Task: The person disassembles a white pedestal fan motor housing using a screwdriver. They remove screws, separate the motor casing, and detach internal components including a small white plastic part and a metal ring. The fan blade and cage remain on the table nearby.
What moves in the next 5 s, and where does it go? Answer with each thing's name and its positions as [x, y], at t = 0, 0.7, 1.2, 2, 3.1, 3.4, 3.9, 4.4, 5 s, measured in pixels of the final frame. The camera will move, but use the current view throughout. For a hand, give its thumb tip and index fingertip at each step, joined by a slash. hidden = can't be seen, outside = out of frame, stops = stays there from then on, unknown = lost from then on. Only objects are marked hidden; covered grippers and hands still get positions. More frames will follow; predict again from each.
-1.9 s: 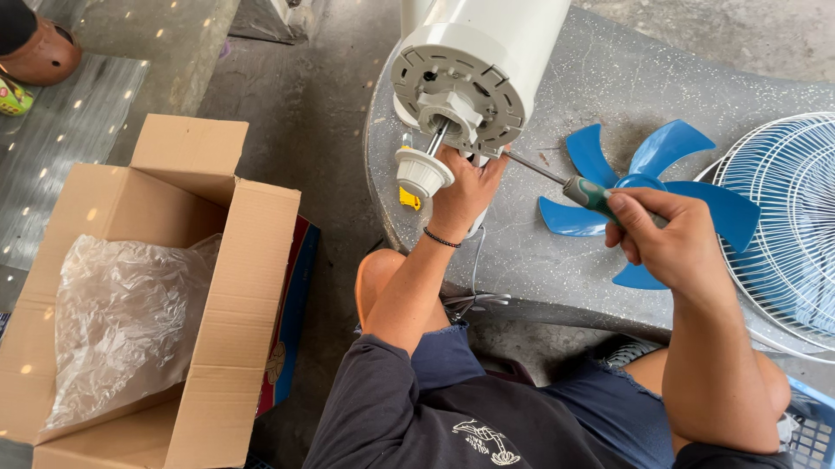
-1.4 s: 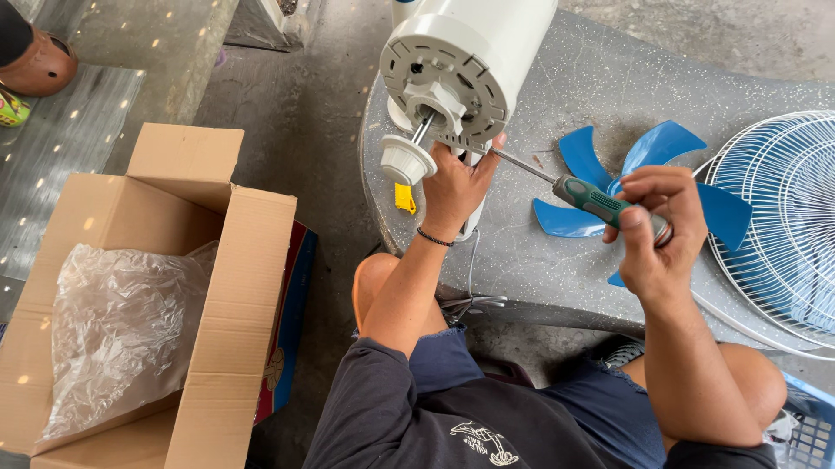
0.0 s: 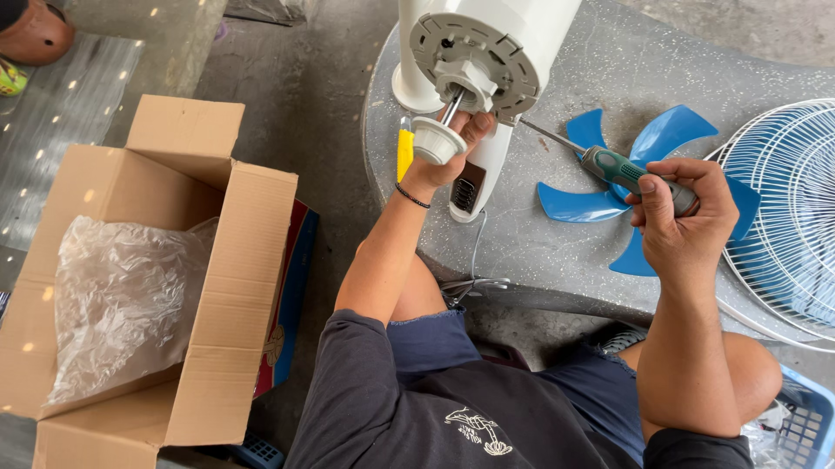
white fan motor housing with control neck: [480, 78] [432, 39] [455, 50] [492, 60] [578, 92] [544, 75] [550, 81] [555, 80] [545, 74]
green and grey screwdriver: [603, 162] [576, 179] [571, 176] [595, 179] [634, 174] [624, 182] [618, 185] [622, 179] [611, 182]
white plastic blade cap knob: [436, 142] [356, 76] [389, 59] [458, 67] [643, 126] [579, 94] [583, 96] [586, 98] [573, 78]
left hand: [486, 120]/[491, 116] [440, 119]/[451, 89] [429, 102]/[477, 93] [474, 105]/[510, 110] [527, 184]/[527, 109] [526, 170]/[517, 105] [529, 169]/[520, 101] [530, 171]/[521, 104] [526, 164]/[519, 99]
right hand: [646, 176]/[657, 177] [585, 215]/[614, 191] [585, 209]/[616, 183] [623, 198]/[637, 186] [698, 173]/[693, 155] [626, 210]/[671, 187] [625, 211]/[655, 183] [628, 202]/[643, 178] [613, 213]/[648, 168]

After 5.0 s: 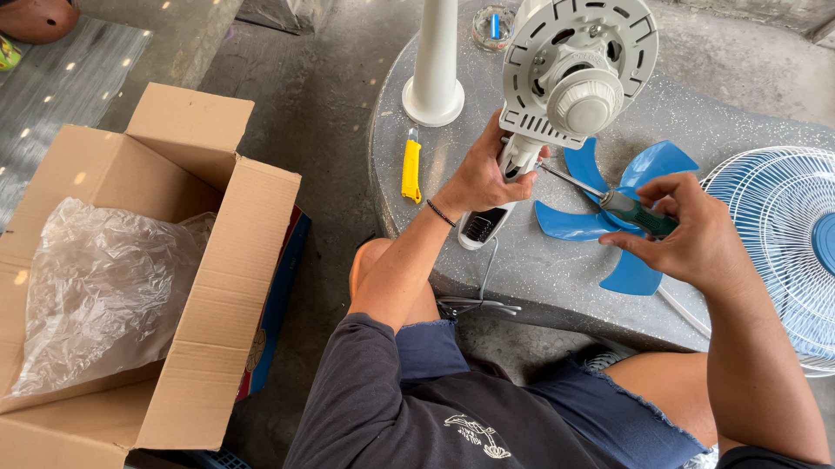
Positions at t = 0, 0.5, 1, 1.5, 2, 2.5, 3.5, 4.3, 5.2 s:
white fan motor housing with control neck: [561, 98] [556, 95] [564, 97] [564, 88] [553, 92] [556, 100] [547, 104] [539, 103] [520, 99]
green and grey screwdriver: [613, 202] [607, 204] [613, 204] [600, 212] [588, 211] [602, 209] [607, 209] [607, 211] [608, 201]
white plastic blade cap knob: [586, 104] [577, 102] [589, 105] [617, 84] [577, 95] [571, 106] [553, 114] [538, 106] [507, 89]
left hand: [534, 179]/[534, 117] [532, 179]/[532, 117] [538, 181]/[536, 122] [545, 170]/[538, 110] [537, 172]/[532, 123] [534, 180]/[536, 137] [531, 183]/[534, 141] [529, 179]/[532, 148] [521, 174]/[524, 137]
right hand: [613, 230]/[647, 192] [609, 222]/[615, 195] [611, 228]/[606, 191] [592, 228]/[597, 200] [590, 227]/[589, 203] [612, 225]/[600, 209] [626, 214]/[600, 213] [609, 225]/[618, 208] [610, 211]/[624, 185]

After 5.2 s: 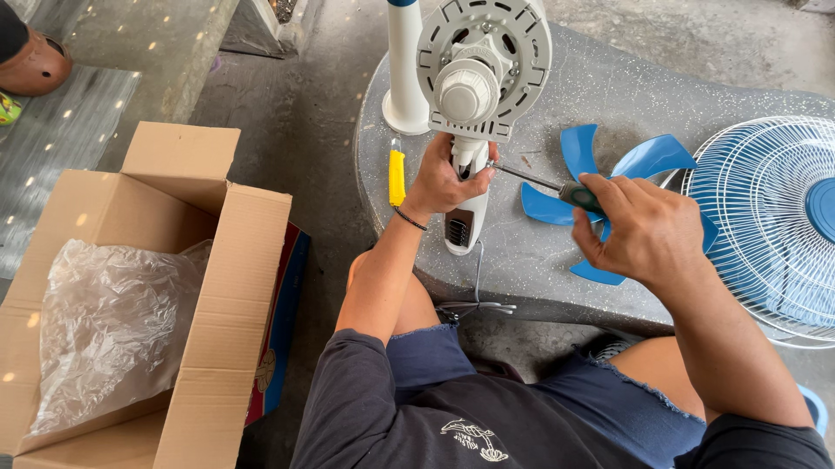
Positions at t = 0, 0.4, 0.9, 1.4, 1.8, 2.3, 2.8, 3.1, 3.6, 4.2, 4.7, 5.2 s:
white fan motor housing with control neck: [479, 102] [469, 98] [478, 96] [475, 90] [464, 99] [472, 128] [466, 148] [462, 158] [477, 178] [469, 176] [468, 181] [481, 193]
green and grey screwdriver: [571, 193] [571, 184] [563, 184] [600, 181] [589, 213] [584, 215] [574, 177] stops
white plastic blade cap knob: [465, 94] [451, 85] [473, 80] [480, 52] [465, 36] [493, 49] [459, 77] [438, 95] [456, 111] [432, 129] [425, 208] [436, 245]
left hand: [490, 174]/[487, 138] [487, 170]/[481, 134] [490, 171]/[484, 133] [491, 166]/[481, 128] [494, 162]/[474, 130] [507, 171]/[472, 144] [516, 172]/[473, 157] [511, 178]/[475, 165] [484, 231]/[486, 207] [440, 205]/[407, 121] [448, 192]/[411, 141] [422, 189]/[437, 161]
right hand: [577, 203]/[586, 175] [581, 190]/[578, 179] [583, 196]/[585, 183] [603, 195]/[622, 175] [587, 224]/[601, 207] [581, 231]/[598, 203] [523, 290]/[542, 231] [543, 279]/[557, 224] [566, 282]/[571, 229] [566, 269]/[568, 216] [586, 249]/[594, 202] [608, 231]/[597, 202]

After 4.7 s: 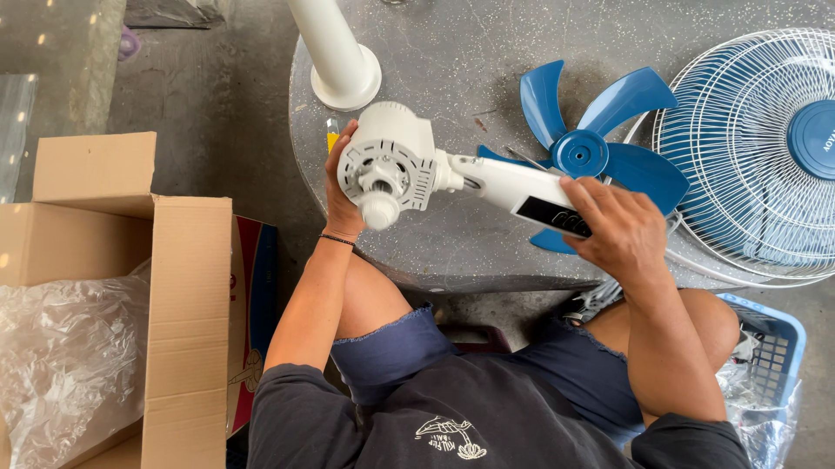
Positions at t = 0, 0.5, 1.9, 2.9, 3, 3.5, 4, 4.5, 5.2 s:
white fan motor housing with control neck: [424, 172] [443, 180] [447, 194] [453, 189] [452, 191] [439, 207] [441, 215] [462, 201] [452, 203]
white plastic blade cap knob: [380, 210] [401, 245] hidden [411, 128] [409, 128] [400, 135] [410, 132] [455, 169] [441, 169]
left hand: [405, 184]/[351, 135] [379, 181]/[388, 151] [398, 230]/[383, 148] [374, 205]/[377, 170] [367, 209]/[372, 174] [399, 211]/[370, 179] [411, 226]/[373, 159] [431, 238]/[390, 158] [448, 182]/[447, 169]
right hand: [565, 229]/[567, 181] [589, 204]/[572, 178] [561, 217]/[581, 183] [547, 231]/[563, 191] [546, 233]/[562, 193] [539, 237]/[554, 198] [533, 237]/[556, 207] [528, 241]/[552, 189] [429, 194]/[440, 153]

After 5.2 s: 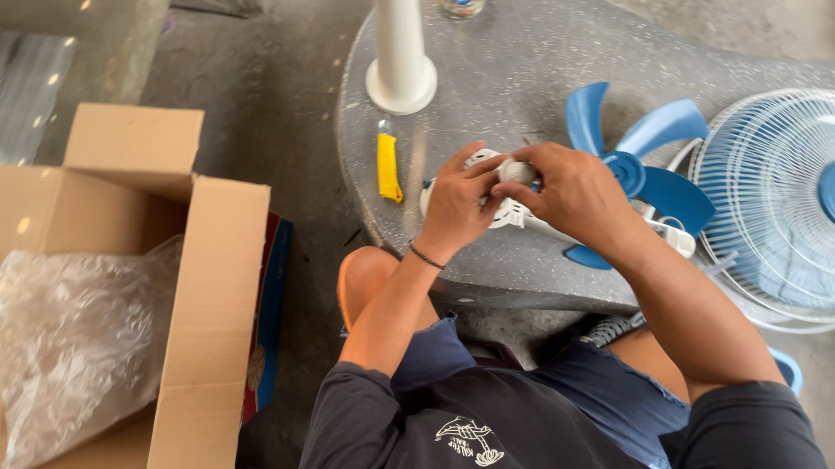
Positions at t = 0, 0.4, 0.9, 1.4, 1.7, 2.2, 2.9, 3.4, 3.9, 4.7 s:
white fan motor housing with control neck: [511, 208] [521, 197] [526, 198] [520, 200] [523, 204] stops
right hand: [499, 195]/[514, 158] [499, 191]/[517, 160] [504, 193]/[520, 163] [512, 188]/[526, 159] [533, 193]/[517, 180] [521, 202]/[506, 170] [518, 206]/[507, 165] [519, 209]/[509, 161] [514, 206]/[512, 152] [520, 193]/[526, 164]

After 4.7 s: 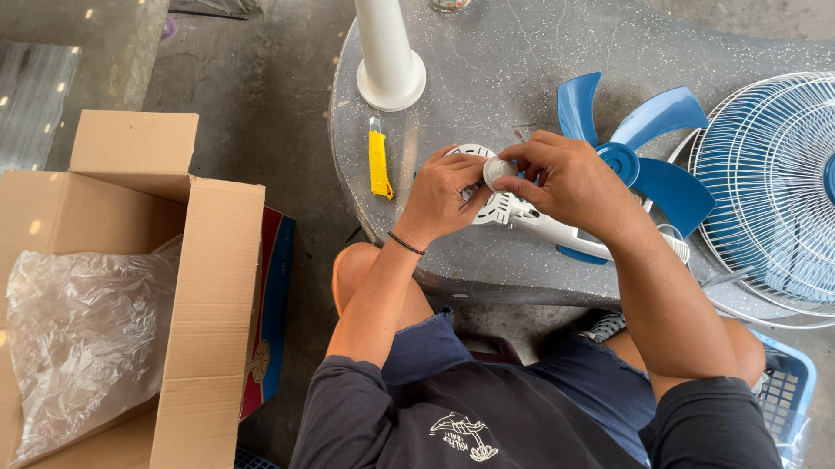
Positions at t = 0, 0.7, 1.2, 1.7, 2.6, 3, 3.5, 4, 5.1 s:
right hand: [497, 189]/[503, 159] [507, 182]/[490, 157] [502, 182]/[491, 155] [484, 180]/[505, 144] [487, 191]/[508, 160] [489, 185]/[501, 154] [493, 182]/[509, 154] [488, 190]/[500, 152] [493, 197]/[479, 174]

